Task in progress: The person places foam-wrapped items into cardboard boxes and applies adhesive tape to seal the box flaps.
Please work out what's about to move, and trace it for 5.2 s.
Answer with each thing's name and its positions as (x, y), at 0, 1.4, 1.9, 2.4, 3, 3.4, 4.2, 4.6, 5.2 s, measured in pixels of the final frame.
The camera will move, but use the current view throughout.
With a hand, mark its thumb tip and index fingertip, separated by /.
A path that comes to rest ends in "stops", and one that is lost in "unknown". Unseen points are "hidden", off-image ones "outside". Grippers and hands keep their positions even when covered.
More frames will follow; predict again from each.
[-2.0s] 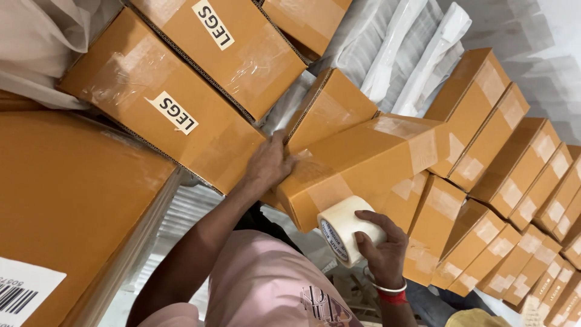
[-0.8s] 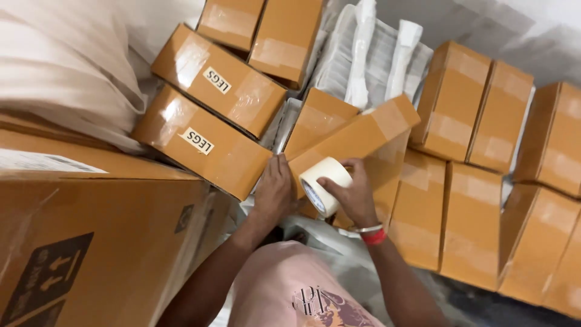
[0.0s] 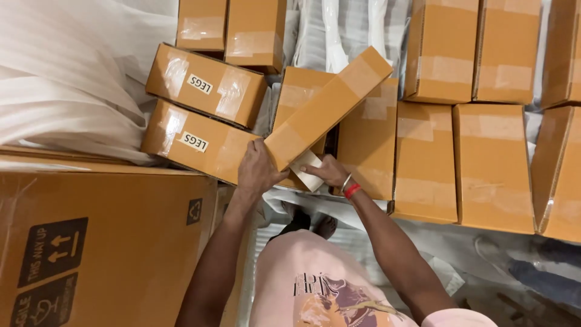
narrow taped cardboard box: (327, 109) (327, 110) (327, 110) (324, 90) (318, 77) (319, 78) (327, 98) (339, 103) (326, 95)
roll of clear tape: (309, 171) (345, 192) (340, 219) (302, 141) (304, 120) (318, 151) (330, 175) (354, 213) (372, 199)
left hand: (290, 169)/(262, 141) (318, 177)/(321, 174) (308, 170)/(326, 159) (296, 92)/(281, 109) (285, 73)/(274, 88) (286, 72)/(275, 86) (294, 105)/(295, 108) (310, 127)/(309, 113) (355, 187)/(353, 186)
right hand: (303, 169)/(312, 173) (324, 187)/(323, 186) (335, 208)/(332, 204) (303, 141)/(312, 126) (296, 130)/(294, 118) (300, 163)/(297, 154) (322, 171)/(317, 165) (363, 197)/(355, 190) (358, 213)/(405, 188)

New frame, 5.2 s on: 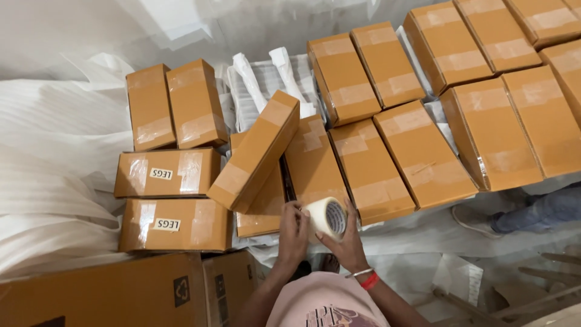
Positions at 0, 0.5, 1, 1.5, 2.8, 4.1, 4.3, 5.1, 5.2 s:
narrow taped cardboard box: (256, 152) (256, 152) (294, 167) (352, 132) (380, 143) (251, 96) stops
roll of clear tape: (325, 219) (264, 250) (238, 252) (239, 216) (272, 115) (200, 256) (210, 245) (332, 199) (348, 186)
white foam-wrapped leg: (290, 80) (290, 80) (290, 80) (290, 80) (248, 70) (213, 192) (238, 183) (388, 186) (398, 179)
white foam-wrapped leg: (250, 82) (250, 82) (250, 82) (250, 82) (242, 71) (191, 190) (219, 175) (377, 170) (389, 162)
left hand: (306, 214)/(305, 214) (300, 198)/(293, 180) (273, 203)/(265, 192) (265, 170)/(262, 167) (267, 101)/(249, 95) (223, 215)/(208, 209) (240, 199)/(226, 184) (376, 197)/(373, 174) (392, 185)/(385, 163)
right hand: (319, 236)/(348, 200) (292, 244)/(282, 219) (306, 197)/(323, 189) (371, 154)/(370, 150) (395, 161)/(403, 155) (269, 102)/(275, 96) (294, 123)/(298, 121) (400, 253)/(399, 245) (423, 279)/(425, 271)

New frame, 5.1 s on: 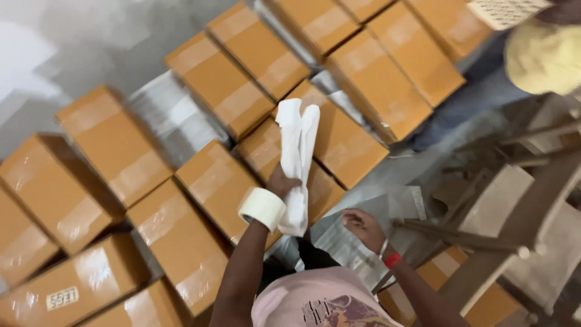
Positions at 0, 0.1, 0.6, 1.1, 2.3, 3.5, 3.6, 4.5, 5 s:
roll of clear tape: (262, 208) (271, 185) (278, 197) (322, 242) (292, 308) outside outside outside outside
white foam-wrapped leg: (306, 163) (312, 150) (312, 134) (306, 126) (306, 126) (306, 126) (318, 127) (252, 48) (184, 163)
white foam-wrapped leg: (290, 154) (296, 139) (293, 122) (286, 119) stops
narrow cardboard box with flaps: (477, 304) (477, 304) (477, 304) (510, 302) (506, 231) (213, 202) (213, 204) (210, 210) (219, 200)
left hand: (300, 183)/(288, 161) (309, 164)/(293, 143) (301, 166)/(299, 165) (352, 218)/(346, 228) (344, 274)/(326, 238) (143, 280)/(144, 276) (150, 277)/(145, 276) (161, 277)/(134, 282) (160, 277)/(133, 280)
right hand: (344, 224)/(341, 215) (372, 233)/(370, 224) (425, 262)/(430, 254) (503, 276)/(521, 283) (557, 250)/(553, 248) (288, 169)/(290, 164) (302, 151)/(309, 146) (214, 106)/(194, 79) (190, 204)/(168, 182)

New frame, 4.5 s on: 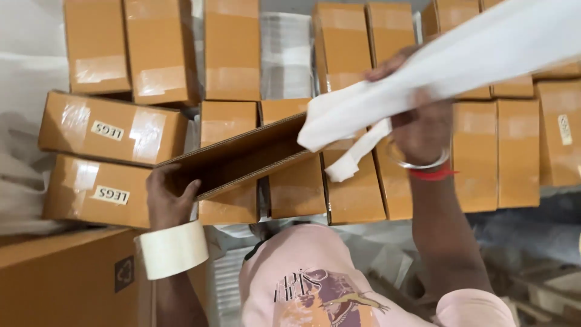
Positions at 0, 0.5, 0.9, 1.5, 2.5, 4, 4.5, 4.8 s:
roll of clear tape: (173, 250) (178, 250) (182, 247) (183, 240) (181, 237) (184, 239) (184, 263) (184, 261)
white foam-wrapped leg: (436, 71) (281, 110) (262, 165) (246, 153) (298, 150) (256, 156) (238, 175) (252, 161)
white foam-wrapped leg: (365, 145) (365, 145) (365, 145) (365, 145) (365, 145) (365, 145) (389, 111) (415, 100)
narrow cardboard box with flaps: (245, 159) (230, 163) (243, 146) (251, 136) (255, 140) (255, 151) (262, 159) (256, 157)
left hand: (196, 182)/(175, 168) (199, 182)/(178, 166) (189, 185)/(182, 160) (190, 182)/(183, 156) (193, 185)/(187, 160) (194, 190)/(189, 168) (197, 203)/(186, 181) (187, 199)/(175, 178)
right hand: (410, 94)/(407, 61) (278, 146)/(278, 117) (264, 146)/(264, 143) (231, 163)/(238, 155) (237, 182)/(249, 183) (342, 126)/(338, 130) (375, 129)/(372, 132) (408, 105)/(405, 95)

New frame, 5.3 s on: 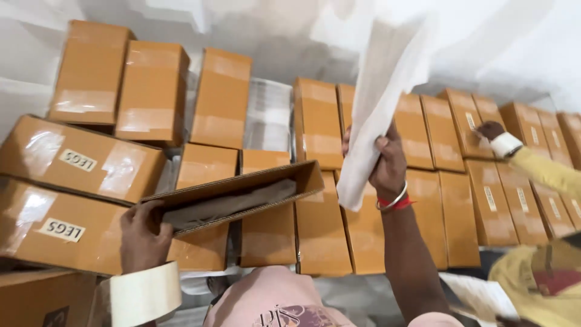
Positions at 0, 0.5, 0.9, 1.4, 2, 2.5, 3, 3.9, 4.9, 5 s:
roll of clear tape: (145, 293) (152, 282) (152, 279) (155, 280) (160, 280) (153, 278) (157, 279) (131, 284) (148, 258) (152, 253)
white foam-wrapped leg: (231, 205) (225, 200) (225, 197) (225, 195) (197, 191) hidden hidden hidden hidden hidden
white foam-wrapped leg: (381, 104) (365, 189) (396, 167) (355, 135) (244, 196) (210, 196) (263, 179) (269, 178) (255, 184) (258, 184)
narrow cardboard box with flaps: (231, 200) (237, 191) (233, 189) (232, 186) (237, 180) (244, 178) (252, 174) (261, 177) (250, 177) (252, 177)
left hand: (165, 221)/(156, 199) (167, 215)/(159, 193) (168, 212)/(161, 190) (173, 214)/(165, 188) (178, 214)/(168, 187) (164, 211)/(166, 183) (165, 207)/(142, 190) (213, 231)/(178, 194) (227, 209)/(201, 185) (218, 190)/(195, 179)
right hand: (383, 138)/(371, 111) (344, 159)/(323, 142) (334, 175)/(335, 148) (316, 175)/(313, 163) (266, 193)/(266, 167) (211, 200)/(213, 200) (202, 201)/(215, 205) (213, 201)/(216, 172) (332, 145)/(325, 139) (329, 148)/(312, 143)

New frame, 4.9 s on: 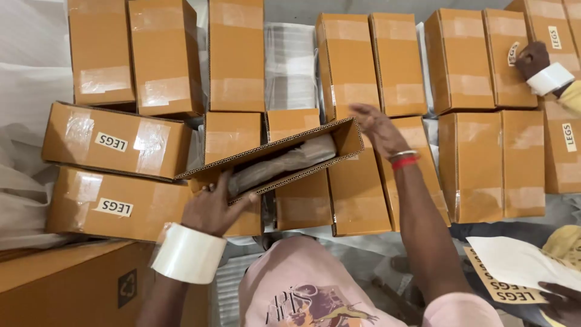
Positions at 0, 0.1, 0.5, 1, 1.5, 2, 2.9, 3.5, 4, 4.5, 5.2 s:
roll of clear tape: (189, 253) (192, 248) (195, 249) (208, 250) (210, 211) (195, 239) (171, 228) (142, 191) (153, 198) (138, 179) (191, 205)
white foam-wrapped leg: (283, 164) (288, 163) (282, 164) (267, 165) hidden hidden hidden hidden hidden hidden hidden
narrow cardboard box with flaps: (275, 162) (278, 161) (276, 163) (267, 162) (264, 159) (273, 159) (269, 153) (273, 152) (273, 154) (283, 153) (287, 160)
left hand: (255, 200)/(228, 174) (243, 181)/(222, 169) (249, 187)/(217, 169) (262, 188)/(235, 179) (262, 160)/(243, 160) (243, 199)/(233, 166) (199, 165)/(191, 163) (202, 172)/(213, 162) (208, 170)/(207, 158) (213, 165)/(213, 140) (248, 208)/(250, 146)
right hand: (365, 112)/(358, 104) (362, 115)/(342, 110) (343, 136)/(327, 125) (322, 141)/(320, 127) (349, 133)/(326, 120) (329, 135)/(331, 126) (254, 188)/(236, 161) (257, 183)/(240, 158) (258, 181)/(238, 157) (261, 188)/(249, 161) (273, 191)/(268, 183)

